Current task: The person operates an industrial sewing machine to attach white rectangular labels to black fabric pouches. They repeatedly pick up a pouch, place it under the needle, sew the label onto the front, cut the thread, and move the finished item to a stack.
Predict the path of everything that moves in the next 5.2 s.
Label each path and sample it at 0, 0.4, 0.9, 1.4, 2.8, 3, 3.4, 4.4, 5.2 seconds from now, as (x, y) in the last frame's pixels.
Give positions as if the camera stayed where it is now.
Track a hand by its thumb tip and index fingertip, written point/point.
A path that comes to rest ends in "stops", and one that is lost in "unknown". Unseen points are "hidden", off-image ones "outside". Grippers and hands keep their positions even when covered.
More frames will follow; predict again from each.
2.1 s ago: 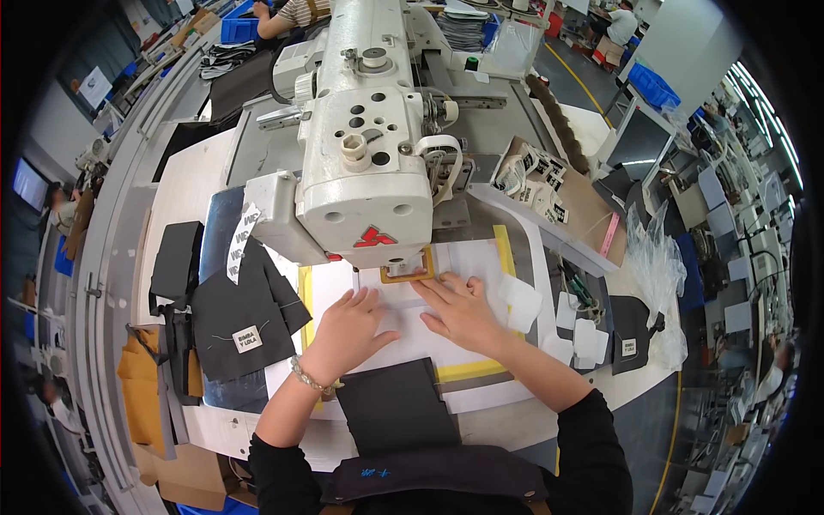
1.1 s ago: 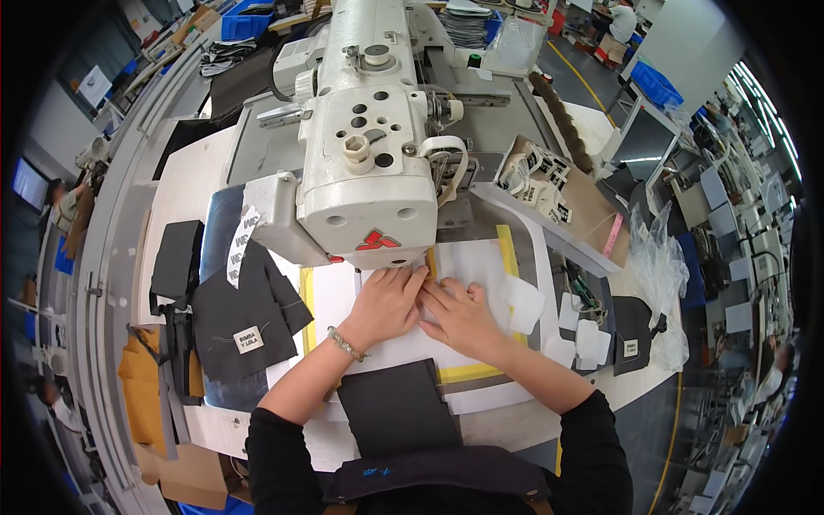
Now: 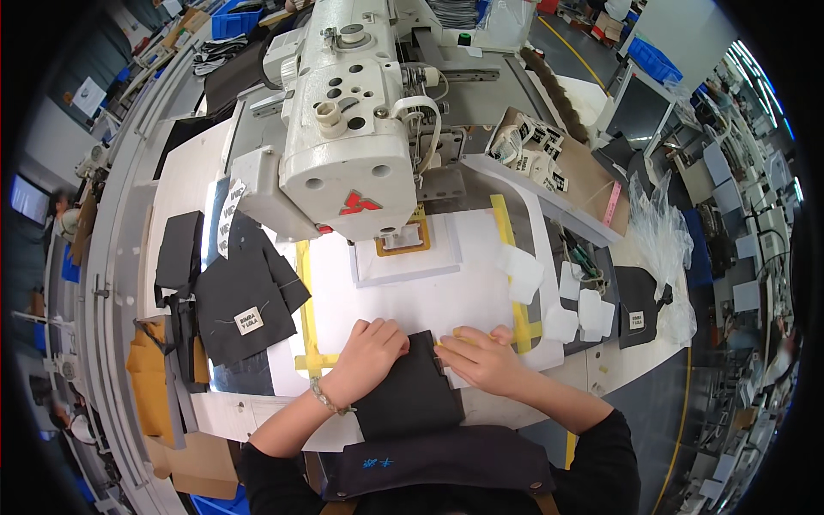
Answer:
black fabric pouch panel: (407, 386) (410, 390) (457, 300) (473, 256) (400, 245) stops
left hand: (402, 352)/(401, 349) (393, 361)/(397, 356) (445, 341)/(456, 323) (423, 299)/(434, 288) (369, 286)/(361, 269) (367, 289)/(361, 276) (367, 288)/(363, 279) (381, 301)/(365, 270) (381, 301)/(366, 270)
right hand: (450, 361)/(443, 350) (445, 384)/(426, 371) (485, 310)/(498, 262) (488, 283)/(508, 233) (443, 275)/(434, 257) (444, 274)/(435, 259) (454, 283)/(449, 266) (448, 260)/(444, 233) (453, 295)/(452, 264)

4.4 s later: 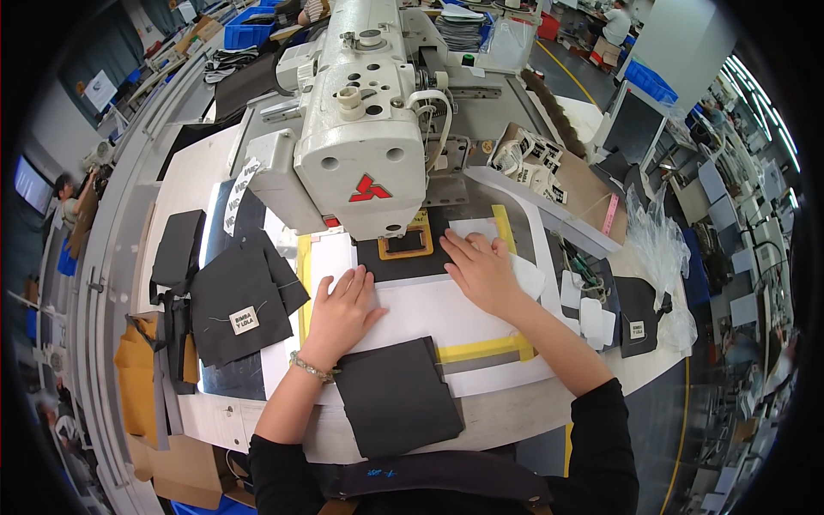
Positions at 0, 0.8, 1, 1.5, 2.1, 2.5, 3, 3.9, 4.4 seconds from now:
white Bimba y Lola label: hidden hidden hidden hidden hidden hidden (570, 180) (426, 290) (400, 246)
right hand: (449, 269)/(446, 242) (454, 305)/(454, 272) (453, 303)/(452, 272) (569, 329)/(571, 311) (555, 295)/(558, 281) (541, 204)/(549, 200) (571, 180)/(575, 181) (423, 264)/(425, 259) (414, 259)/(410, 252)

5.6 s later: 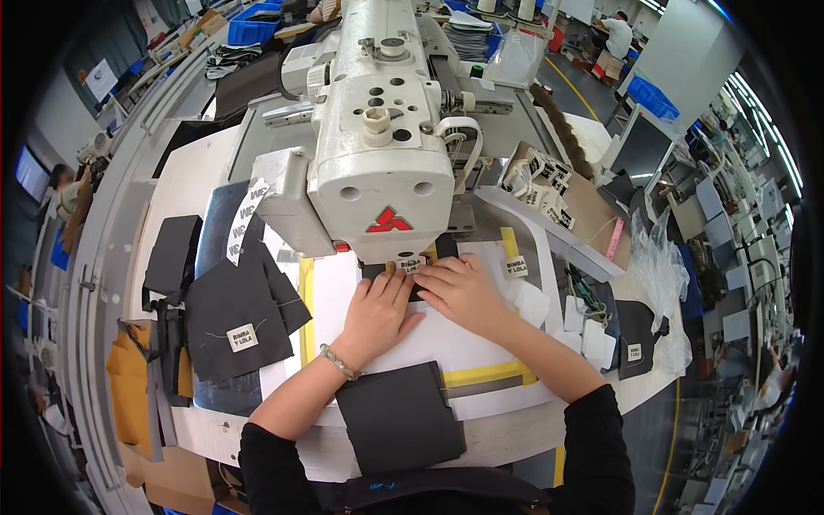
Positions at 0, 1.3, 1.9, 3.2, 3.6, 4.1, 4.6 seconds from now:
black fabric pouch panel: (409, 273) (415, 275) (416, 277) (415, 263) (388, 280) stops
white Bimba y Lola label: (411, 265) (412, 269) (413, 269) (412, 256) (389, 271) stops
left hand: (418, 314)/(410, 277) (411, 308)/(380, 262) (408, 310)/(379, 265) (401, 295)/(377, 254) (367, 306)/(368, 277) (374, 298)/(387, 279) (376, 289)/(385, 276)
right hand: (423, 295)/(422, 276) (423, 297)/(408, 273) (424, 300)/(410, 276) (436, 286)/(423, 267) (413, 307)/(401, 290) (413, 306)/(407, 290) (414, 297)/(412, 285)

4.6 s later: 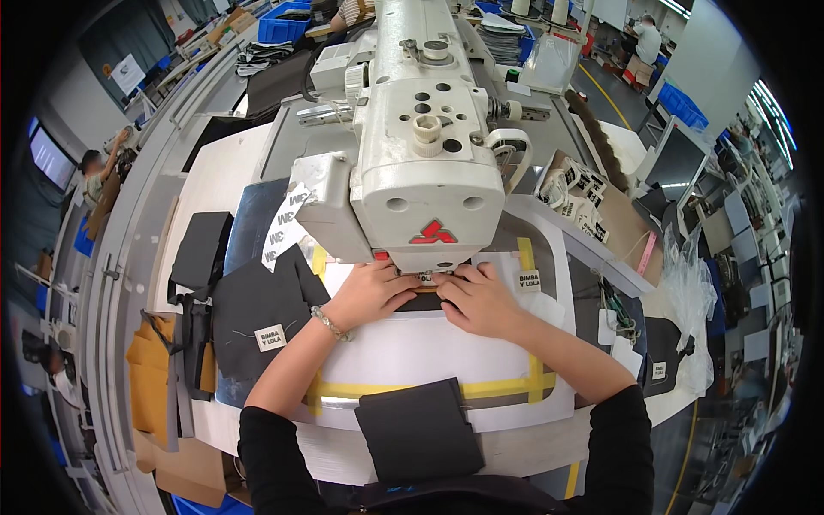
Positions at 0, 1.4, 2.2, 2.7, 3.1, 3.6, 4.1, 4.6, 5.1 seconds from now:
black fabric pouch panel: (424, 286) (421, 283) (410, 270) (440, 284) (441, 275) (440, 323) (438, 322) (435, 319) (389, 362)
white Bimba y Lola label: (426, 277) (423, 275) (434, 274) (440, 274) (440, 272) (440, 341) (436, 341) (432, 336) (407, 366)
black thread snips: hidden hidden hidden hidden hidden (612, 297) (612, 297) (614, 295) (593, 302)
left hand: (408, 295)/(417, 282) (407, 294)/(420, 282) (382, 292)/(382, 271) (396, 308)/(402, 294) (405, 304)/(403, 301) (391, 373)/(404, 361) (388, 374)/(406, 361) (377, 365)/(389, 356) (406, 427)/(417, 424)
right hand: (445, 305)/(444, 293) (444, 306)/(449, 302) (457, 284)/(458, 278) (492, 305)/(487, 295) (495, 296)/(493, 296) (497, 370)/(488, 360) (623, 303)/(635, 284) (613, 306)/(618, 298) (593, 306)/(596, 274)

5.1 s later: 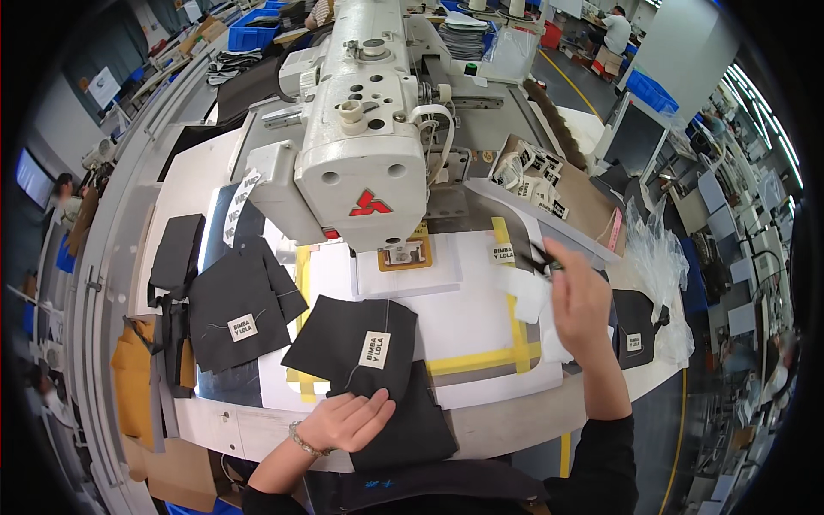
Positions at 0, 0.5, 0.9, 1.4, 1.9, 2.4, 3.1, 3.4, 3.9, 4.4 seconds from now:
black fabric pouch panel: (357, 345) (360, 355) (332, 332) (351, 359) (306, 309) (241, 302) stops
white Bimba y Lola label: (375, 349) (383, 360) (343, 332) (368, 359) (293, 333) (242, 311) stops
black thread snips: (537, 260) (405, 297) (424, 285) (401, 292) (471, 271) (595, 255) (589, 271) stops
left hand: (376, 407)/(385, 403) (384, 421)/(396, 413) (325, 356)/(327, 351) (361, 409)/(372, 401) (266, 285)/(265, 280) (202, 338)/(194, 333) (380, 311)/(380, 306) (405, 316)/(407, 312) stops
right hand: (549, 274)/(548, 242) (425, 296)/(399, 288) (428, 296)/(419, 276) (407, 300)/(391, 284) (466, 280)/(464, 260) (590, 260)/(596, 242) (533, 275)/(531, 265) (540, 311)/(543, 303) (543, 302)/(548, 292) (539, 297)/(546, 289)

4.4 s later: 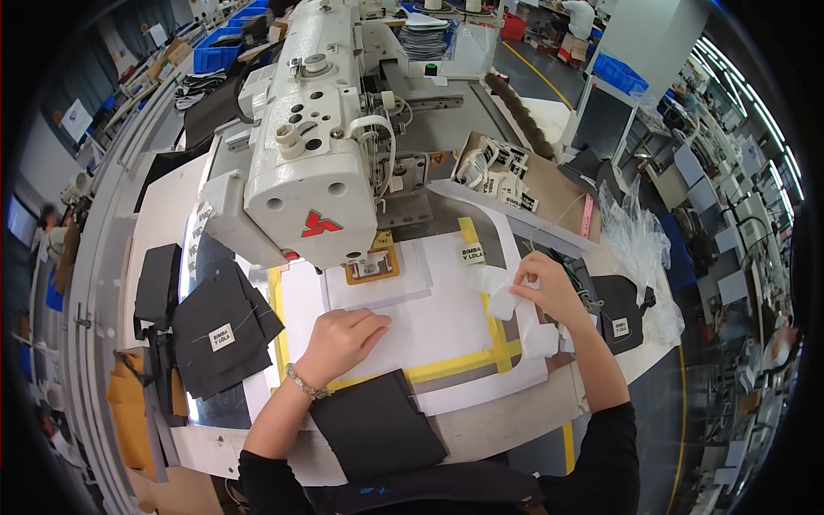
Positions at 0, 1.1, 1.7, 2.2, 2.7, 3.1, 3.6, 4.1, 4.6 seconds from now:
white backing patch: (507, 288) (385, 298) (373, 276) (374, 273) (373, 272) (373, 271) (373, 269) stops
left hand: (384, 329)/(383, 325) (379, 333)/(388, 309) (385, 334)/(374, 282) (387, 334)/(374, 277) (389, 331)/(369, 275) (394, 325)/(368, 264) (395, 329)/(367, 265) (396, 328)/(369, 268) (376, 401)/(379, 398)
right hand: (514, 293)/(521, 284) (402, 312)/(400, 299) (397, 316)/(390, 284) (399, 312)/(389, 283) (397, 312)/(388, 283) (396, 311)/(387, 282) (399, 313)/(386, 283) (399, 312)/(392, 283) (428, 384)/(417, 368)

